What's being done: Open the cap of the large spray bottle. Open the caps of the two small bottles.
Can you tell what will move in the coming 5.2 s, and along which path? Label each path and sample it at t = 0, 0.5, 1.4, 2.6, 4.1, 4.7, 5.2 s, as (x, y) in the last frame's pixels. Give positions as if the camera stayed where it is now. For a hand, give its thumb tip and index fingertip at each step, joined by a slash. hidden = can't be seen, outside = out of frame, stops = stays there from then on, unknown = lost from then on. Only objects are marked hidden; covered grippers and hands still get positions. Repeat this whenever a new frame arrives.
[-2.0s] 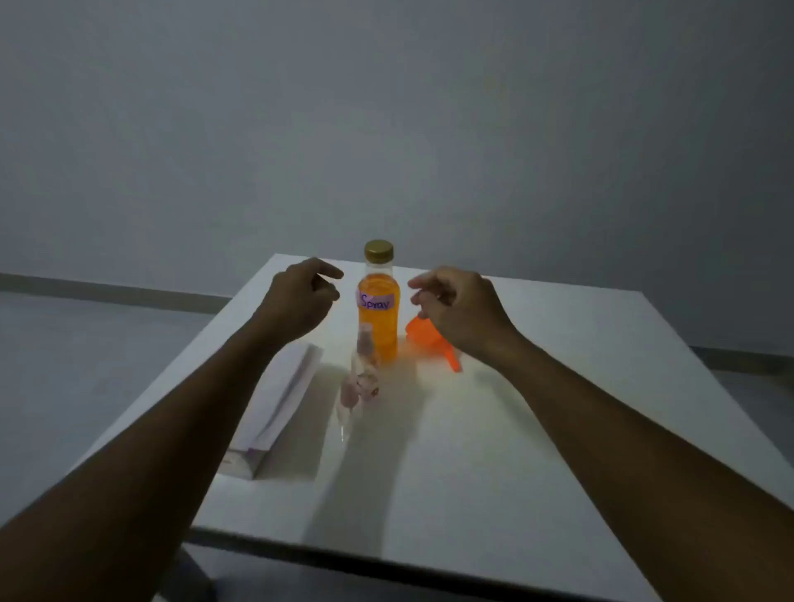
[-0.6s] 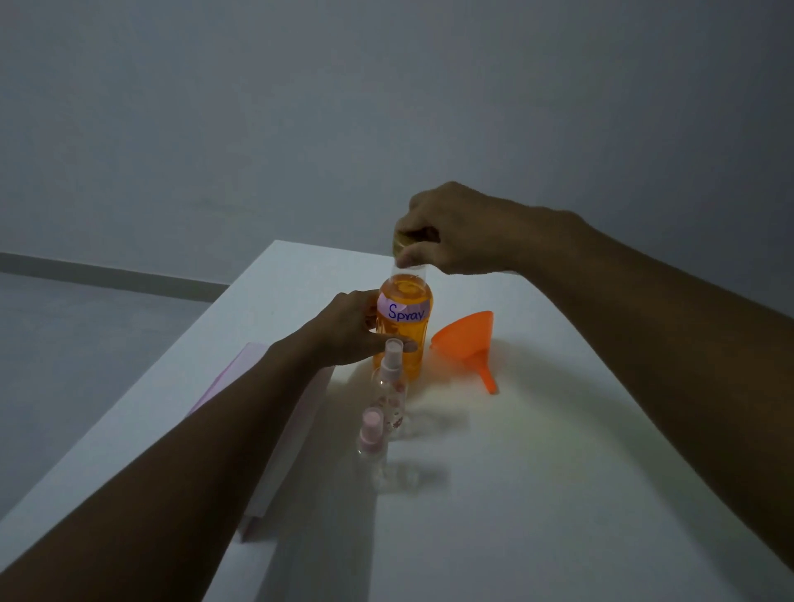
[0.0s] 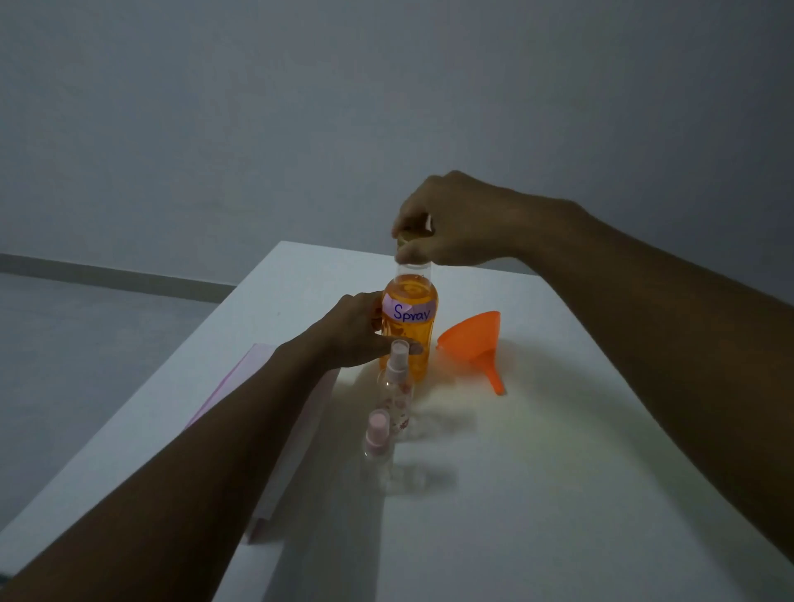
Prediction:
gold screw cap: (411, 241) (470, 352) (454, 392) stops
small clear bottle with red print: (396, 401) (396, 401) (406, 391) (578, 477) (601, 492) (631, 488) outside
pale pink spray top with tube: (398, 357) (398, 357) (409, 337) (658, 477) (677, 495) (791, 501) outside
left hand: (421, 340)/(414, 312) (422, 343)/(413, 315) (420, 368)/(405, 348) (635, 513)/(622, 444) (664, 532)/(638, 462) (690, 520)/(653, 461) outside/(793, 477)
right hand: (397, 252)/(404, 239) (451, 363)/(472, 357) (536, 452)/(528, 436) (657, 471)/(648, 471) (692, 475)/(652, 467) (781, 508)/(774, 474) outside

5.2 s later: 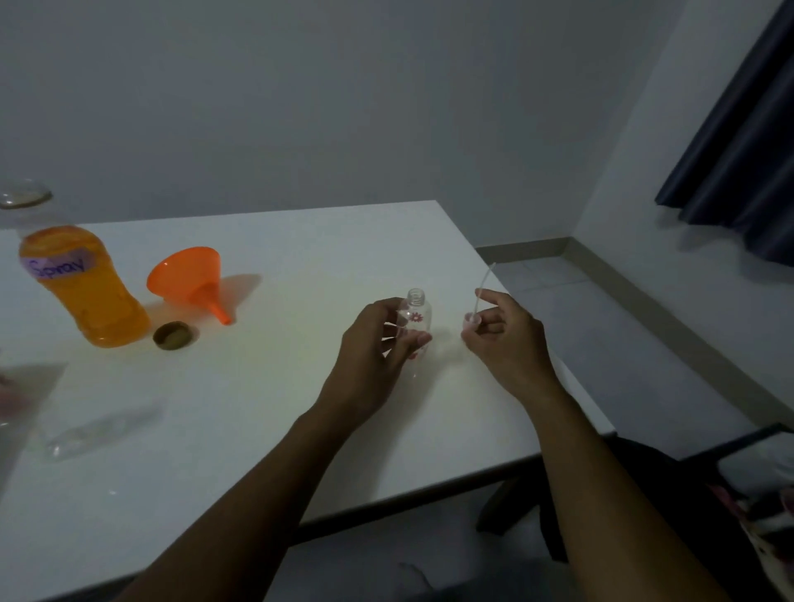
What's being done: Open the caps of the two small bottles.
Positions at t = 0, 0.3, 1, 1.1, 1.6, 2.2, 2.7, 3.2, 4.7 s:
small clear bottle with red print: (413, 324) (437, 322) stops
small plain clear bottle: (43, 432) (43, 432) (43, 432) (43, 432) (43, 425) (229, 391) (222, 393) (219, 399) (299, 355)
pink spray top with tube: (7, 400) (7, 400) (7, 400) (7, 400) (21, 381) (282, 365) (275, 362) (286, 370) (350, 316)
left hand: (422, 331)/(409, 308) (447, 332)/(429, 307) (230, 447)/(229, 427) (128, 471)/(87, 452) (74, 407)/(45, 397) (246, 396)/(256, 365) (241, 398)/(253, 359) (248, 403)/(253, 366) (323, 375)/(303, 340)
right hand: (470, 320)/(478, 292) (474, 320)/(486, 296) (389, 404)/(381, 388) (335, 427)/(315, 404) (296, 433)/(282, 397) (270, 374)/(270, 365) (270, 346)/(268, 353) (278, 376)/(269, 357) (347, 308)/(355, 297)

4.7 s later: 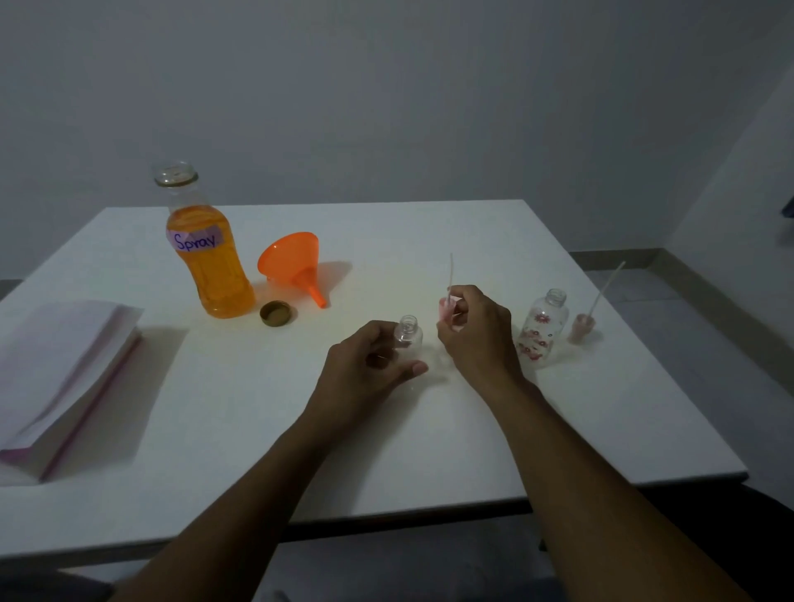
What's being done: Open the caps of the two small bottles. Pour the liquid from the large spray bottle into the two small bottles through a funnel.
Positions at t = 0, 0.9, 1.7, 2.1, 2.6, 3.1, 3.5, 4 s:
large bottle labeled Spray: (205, 249) (205, 249) (190, 270) (219, 308) (264, 318) (264, 257) (272, 239) (285, 238)
orange plastic funnel: (293, 263) (293, 263) (308, 205) (412, 243) (412, 264) (404, 275) stops
left hand: (426, 366)/(405, 330) (210, 264)/(154, 245) (217, 278)/(176, 247) (250, 327)/(214, 287) (293, 339)/(259, 292) (276, 299)/(256, 231) (270, 283)/(268, 210) (270, 279)/(281, 197)
right hand: (445, 303)/(451, 292) (295, 267)/(305, 249) (278, 208)/(326, 187) (394, 263)/(439, 214) (397, 294)/(437, 232) (388, 313)/(430, 236) stops

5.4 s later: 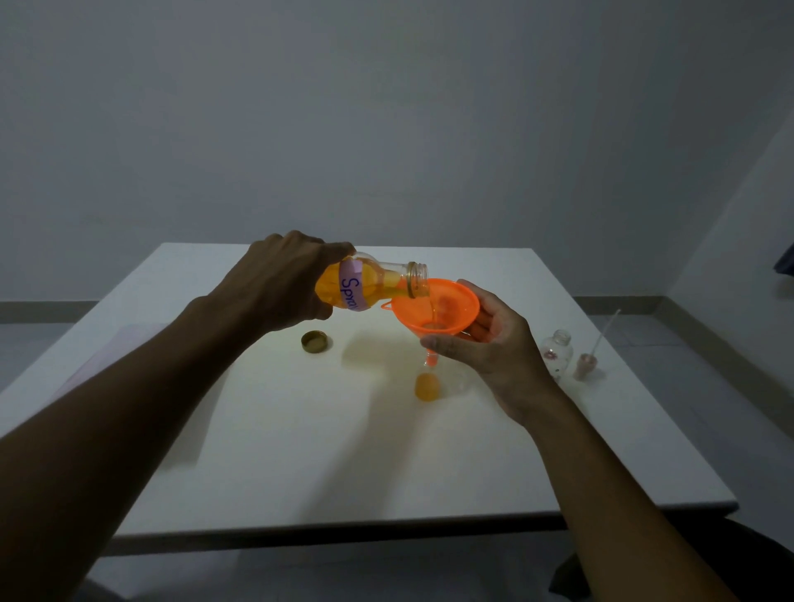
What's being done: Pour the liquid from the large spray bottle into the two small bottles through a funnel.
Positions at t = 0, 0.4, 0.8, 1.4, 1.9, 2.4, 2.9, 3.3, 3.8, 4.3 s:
large bottle labeled Spray: (345, 283) (342, 282) (342, 283) (343, 284) (344, 287) (346, 301) (344, 301) (388, 273) (466, 264) (478, 262)
orange plastic funnel: (435, 312) (435, 311) (434, 311) (434, 312) (436, 307) (439, 299) (443, 296) (544, 262) (596, 283) (586, 293)
left hand: (326, 309)/(349, 251) (323, 308)/(346, 249) (322, 307)/(347, 249) (323, 306)/(350, 248) (338, 320)/(350, 265) (357, 333)/(345, 279) (356, 328)/(342, 279) (400, 302)/(389, 255) (473, 291)/(469, 250) (466, 295)/(481, 232)
right hand: (427, 344)/(450, 286) (427, 343)/(451, 283) (426, 342)/(451, 283) (427, 341)/(451, 283) (430, 333)/(457, 276) (432, 326)/(463, 267) (441, 325)/(469, 267) (534, 289)/(566, 240) (583, 308)/(615, 263) (575, 319)/(607, 271)

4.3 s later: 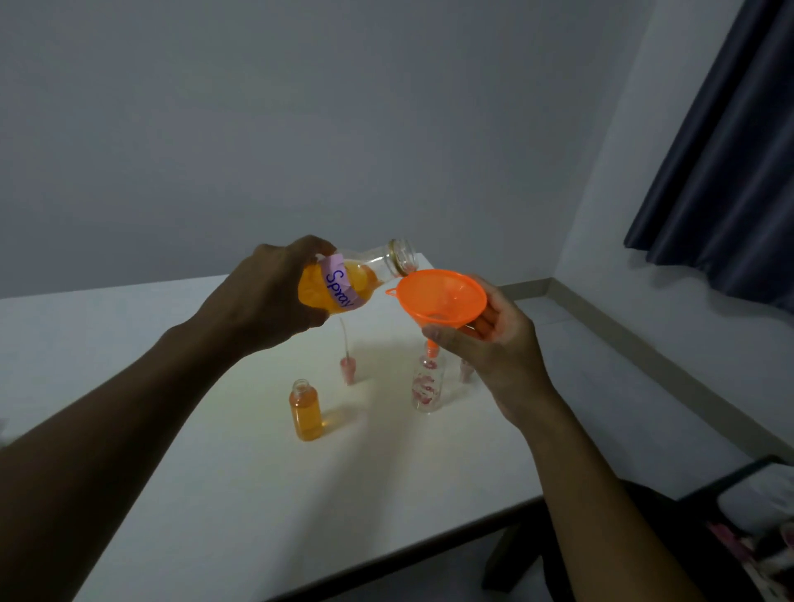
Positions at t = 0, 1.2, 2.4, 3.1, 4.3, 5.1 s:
large bottle labeled Spray: (333, 284) (339, 274) (338, 273) (338, 274) (338, 278) (316, 285)
left hand: (325, 321)/(330, 252) (318, 298)/(345, 233) (318, 295)/(344, 232) (319, 300)/(344, 236) (318, 302)/(343, 235) (326, 314)/(309, 250)

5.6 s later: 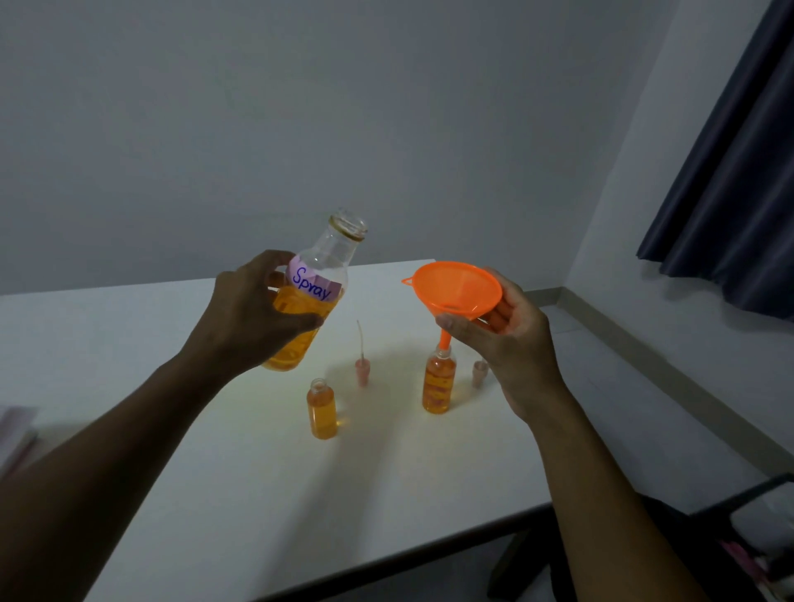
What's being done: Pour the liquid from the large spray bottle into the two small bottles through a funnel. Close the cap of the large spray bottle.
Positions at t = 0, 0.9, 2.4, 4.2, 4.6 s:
large bottle labeled Spray: (309, 290) (80, 329) (71, 344) (82, 347) (88, 344)
gold screw cap: (205, 394) (205, 394) (161, 272) (68, 271) (68, 274)
orange plastic funnel: (455, 293) (197, 314) (187, 343) stops
left hand: (326, 317)/(300, 259) (124, 339)/(68, 308) (123, 374)/(89, 354) (135, 382)/(109, 368) (146, 426)/(125, 393)
right hand: (442, 321)/(474, 271) (156, 306)/(232, 279) (109, 277)/(114, 264) (5, 269)/(110, 279) (242, 262)/(229, 266)

